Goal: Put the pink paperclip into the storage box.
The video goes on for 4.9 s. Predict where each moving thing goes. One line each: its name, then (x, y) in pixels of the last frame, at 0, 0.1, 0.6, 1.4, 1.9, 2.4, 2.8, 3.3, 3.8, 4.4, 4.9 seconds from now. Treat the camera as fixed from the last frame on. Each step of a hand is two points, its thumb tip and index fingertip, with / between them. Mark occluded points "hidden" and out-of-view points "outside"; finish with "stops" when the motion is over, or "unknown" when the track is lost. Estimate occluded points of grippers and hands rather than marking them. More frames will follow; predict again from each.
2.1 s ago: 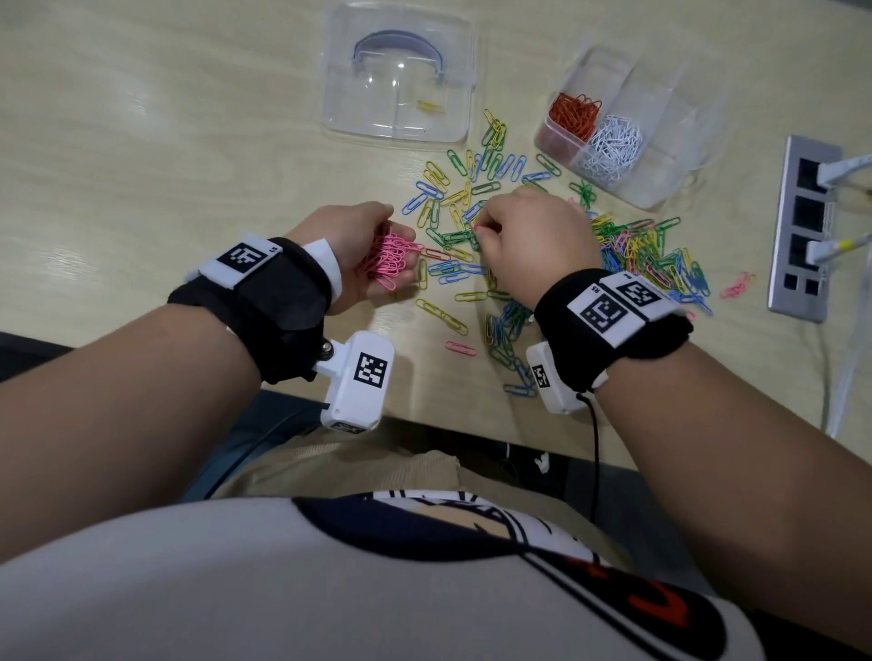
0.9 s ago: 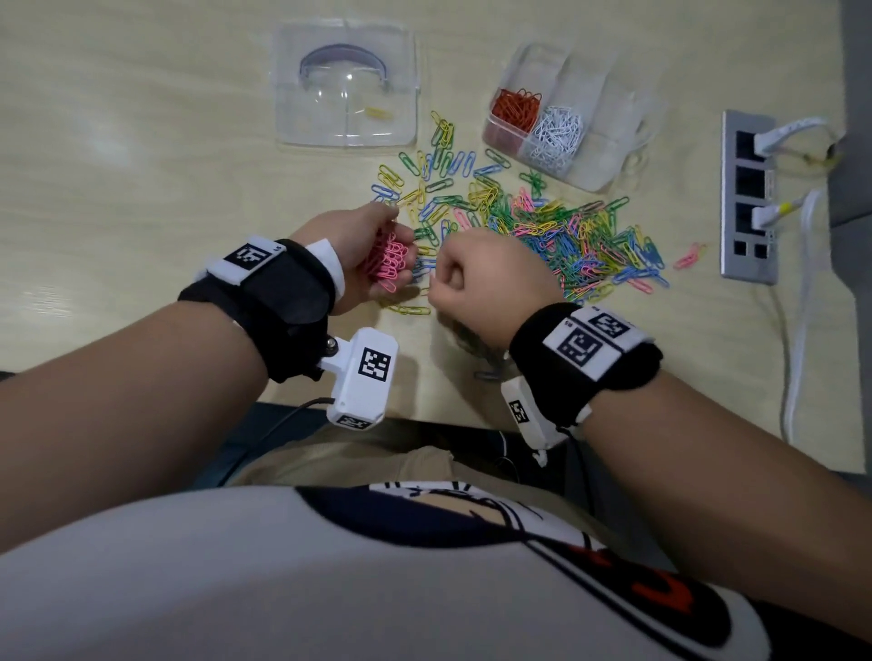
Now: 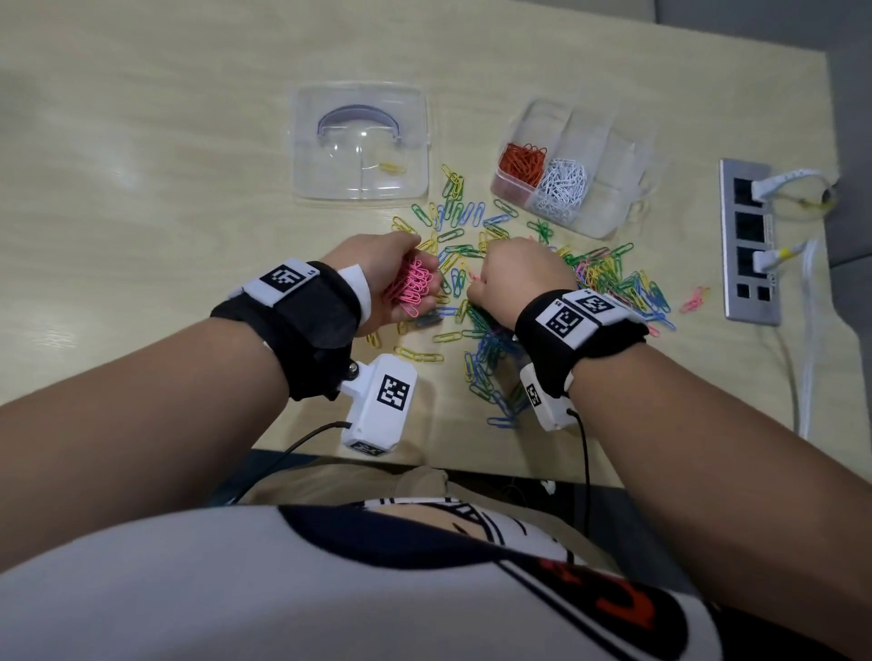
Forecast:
clear plastic storage box: (575, 165) (575, 165) (575, 161) (563, 200) (549, 192) stops
large bunch of pink paperclips: (413, 284) (414, 279) (447, 274) (569, 214) (580, 252) (624, 243) stops
small bunch of pink paperclips: hidden hidden hidden hidden hidden hidden hidden (557, 299) (543, 308) (529, 310) (536, 297)
left hand: (418, 237)/(434, 263) (418, 235)/(436, 261) (443, 228)/(461, 252) (542, 176)/(563, 189) (592, 175)/(615, 207) (584, 227)/(596, 237) (577, 243)/(561, 261) (583, 254)/(597, 288) (585, 262)/(591, 304) (562, 271)/(569, 301) (562, 255)/(576, 287)
right hand: (474, 277)/(493, 276) (473, 271)/(487, 272) (600, 227)/(602, 201) (552, 317)/(550, 266) (556, 309)/(552, 271) (717, 291)/(704, 274) (702, 299)/(678, 294) (657, 276)/(643, 273) (646, 301)/(642, 301) (612, 292)/(601, 278) (640, 269)/(631, 261)

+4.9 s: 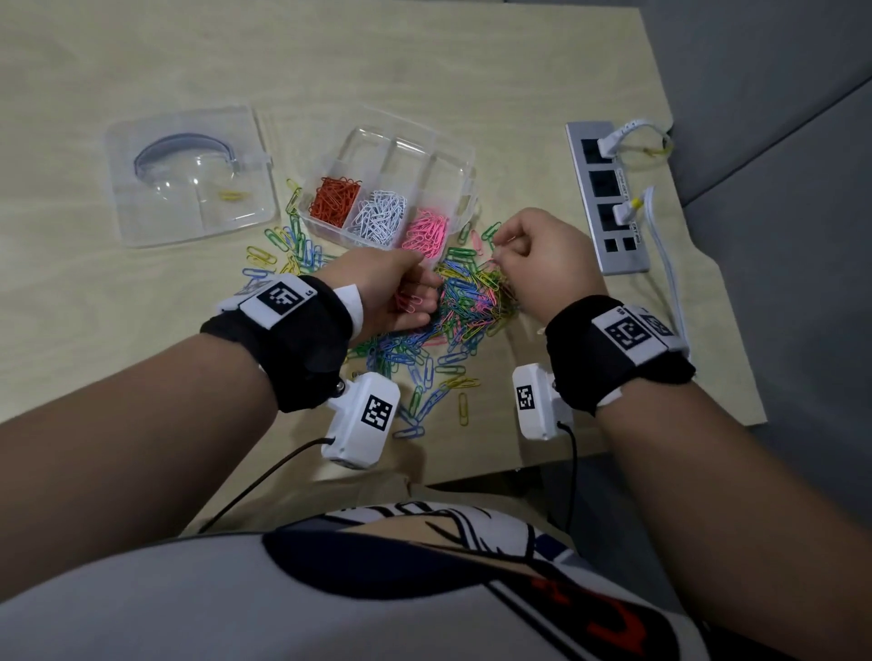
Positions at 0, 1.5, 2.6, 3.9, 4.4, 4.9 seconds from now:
small bunch of pink paperclips: (406, 300) (411, 302) (410, 310) (428, 303) stops
left hand: (423, 251)/(441, 281) (426, 255)/(440, 284) (429, 264)/(441, 293) (441, 255)/(454, 282) (436, 287)/(462, 279) (445, 280)/(452, 280)
right hand: (503, 248)/(493, 242) (498, 275)/(488, 276) (503, 280)/(500, 283) (456, 275)/(460, 284) (488, 255)/(481, 259) (504, 254)/(479, 250)

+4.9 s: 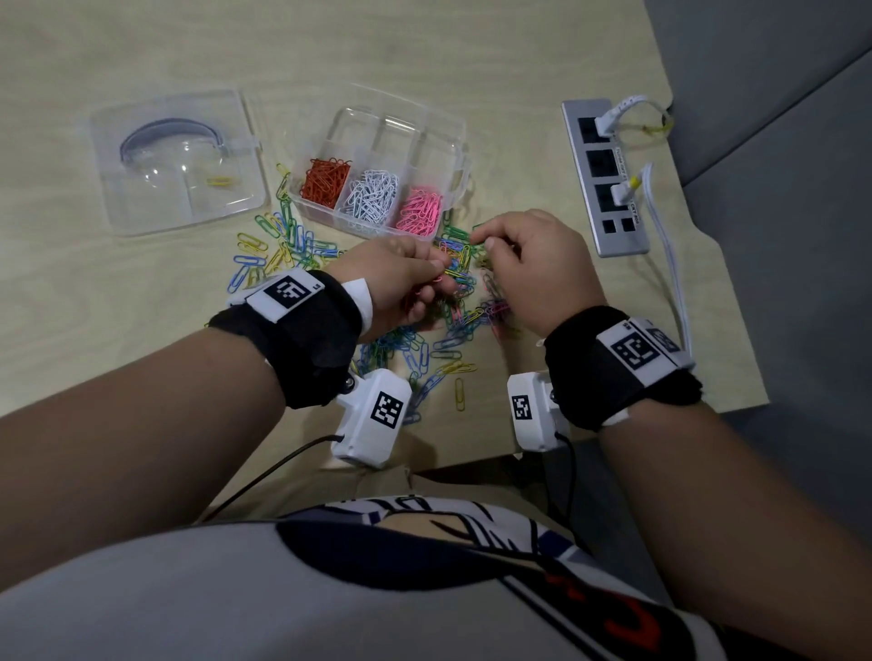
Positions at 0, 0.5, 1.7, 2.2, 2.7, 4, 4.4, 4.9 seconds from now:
small bunch of pink paperclips: (422, 292) (388, 302) (364, 295) (366, 295) (368, 293) (333, 297) (336, 301) (314, 298)
left hand: (438, 263)/(445, 263) (406, 254)/(416, 281) (378, 244)/(397, 271) (380, 248)/(399, 275) (378, 244)/(397, 270) (347, 255)/(360, 279) (352, 246)/(361, 264) (325, 253)/(339, 276)
right hand: (498, 235)/(473, 232) (443, 250)/(449, 247) (456, 251)/(449, 253) (429, 261)/(440, 255) (418, 253)/(426, 264) (400, 275)/(397, 268) (348, 276)/(350, 269) (368, 261)/(375, 254)

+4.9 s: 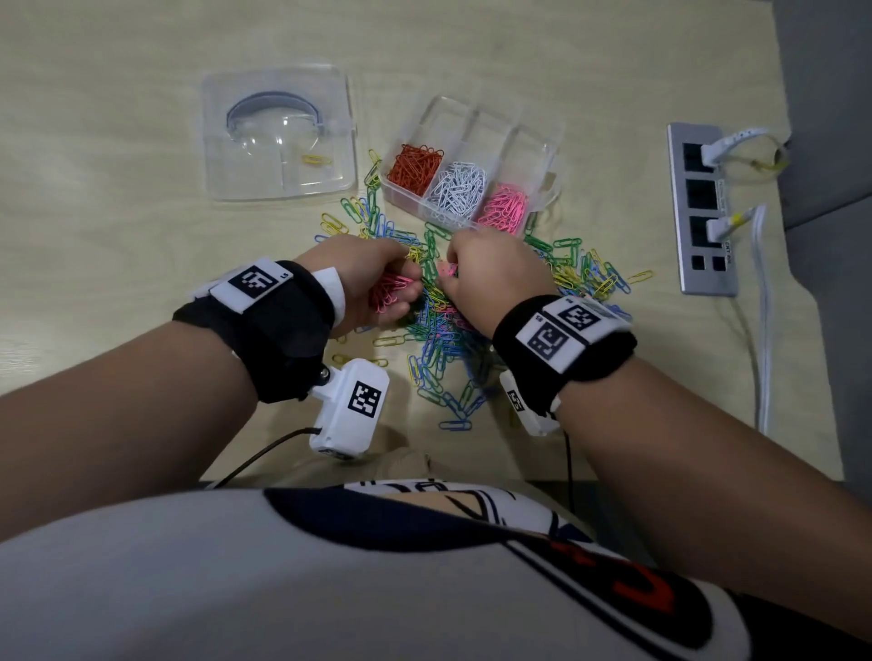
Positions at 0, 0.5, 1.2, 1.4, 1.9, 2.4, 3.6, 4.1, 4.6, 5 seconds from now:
small bunch of pink paperclips: (390, 289) (404, 283) (414, 286) (399, 286) (395, 286) (400, 286) (399, 290) (393, 298) (414, 306) (404, 305)
left hand: (406, 246)/(418, 272) (421, 234)/(437, 268) (445, 238)/(444, 263) (434, 241)/(426, 262) (421, 240)/(426, 271) (427, 242)/(427, 264) (412, 237)/(426, 269) (413, 253)/(421, 281) (443, 256)/(450, 282) (423, 255)/(439, 290)
right hand: (446, 260)/(452, 254) (451, 252)/(452, 235) (452, 281)/(432, 246) (494, 273)/(478, 267) (450, 259)/(456, 266) (460, 258)/(462, 270) (427, 255)/(435, 260) (459, 289)/(460, 289) (439, 286)/(432, 286) (461, 308)/(459, 309)

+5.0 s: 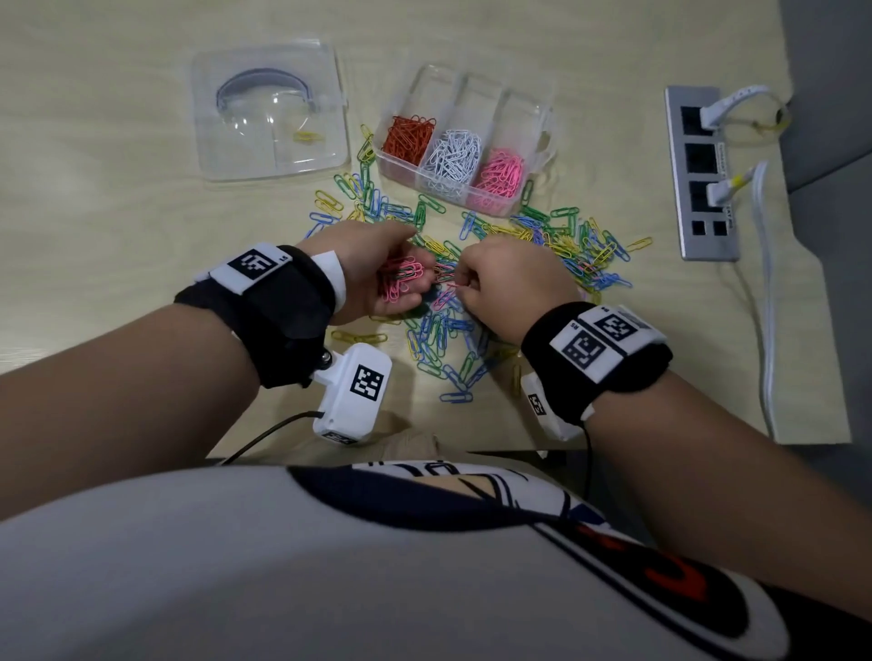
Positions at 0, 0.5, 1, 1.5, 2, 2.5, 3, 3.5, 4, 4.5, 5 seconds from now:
small bunch of pink paperclips: (401, 278) (411, 284) (412, 280) (382, 280) (381, 283) (385, 282) (400, 276) (391, 282) (379, 284) (400, 283) (401, 285)
left hand: (417, 227)/(434, 261) (412, 203)/(442, 254) (419, 209)/(443, 257) (402, 250)/(416, 253) (401, 254)/(413, 257) (408, 254)/(420, 257) (413, 227)/(429, 250) (410, 236)/(422, 254) (418, 249)/(415, 255) (426, 237)/(433, 263) (422, 236)/(432, 269)
right hand: (458, 281)/(457, 282) (419, 263)/(415, 258) (429, 262)/(429, 263) (440, 263)/(445, 253) (447, 253)/(458, 236) (459, 237)/(461, 243) (435, 229)/(430, 232) (406, 256)/(405, 259) (449, 278)/(449, 277) (452, 244)/(450, 252) (459, 261)/(454, 262)

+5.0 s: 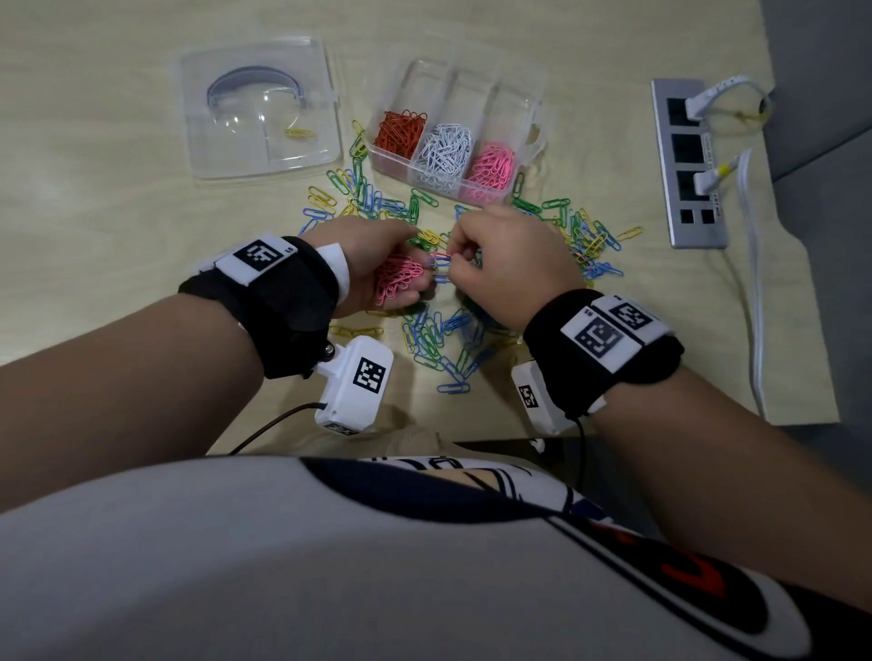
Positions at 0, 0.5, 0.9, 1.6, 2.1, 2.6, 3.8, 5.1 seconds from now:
small bunch of pink paperclips: (396, 278) (390, 273) (402, 270) (403, 268) (415, 267) (417, 266) (427, 266) (406, 261)
left hand: (416, 229)/(427, 262) (410, 223)/(422, 257) (428, 222)/(435, 251) (427, 224)/(435, 250) (438, 224)/(448, 253) (438, 222)/(449, 248) (446, 218)/(459, 244) (425, 215)/(438, 241)
right hand: (454, 253)/(449, 254) (470, 248)/(464, 250) (502, 252)/(508, 257) (471, 263)/(473, 266) (491, 258)/(492, 261) (486, 252)/(487, 249) (469, 223)/(465, 231) (475, 240)/(486, 235)

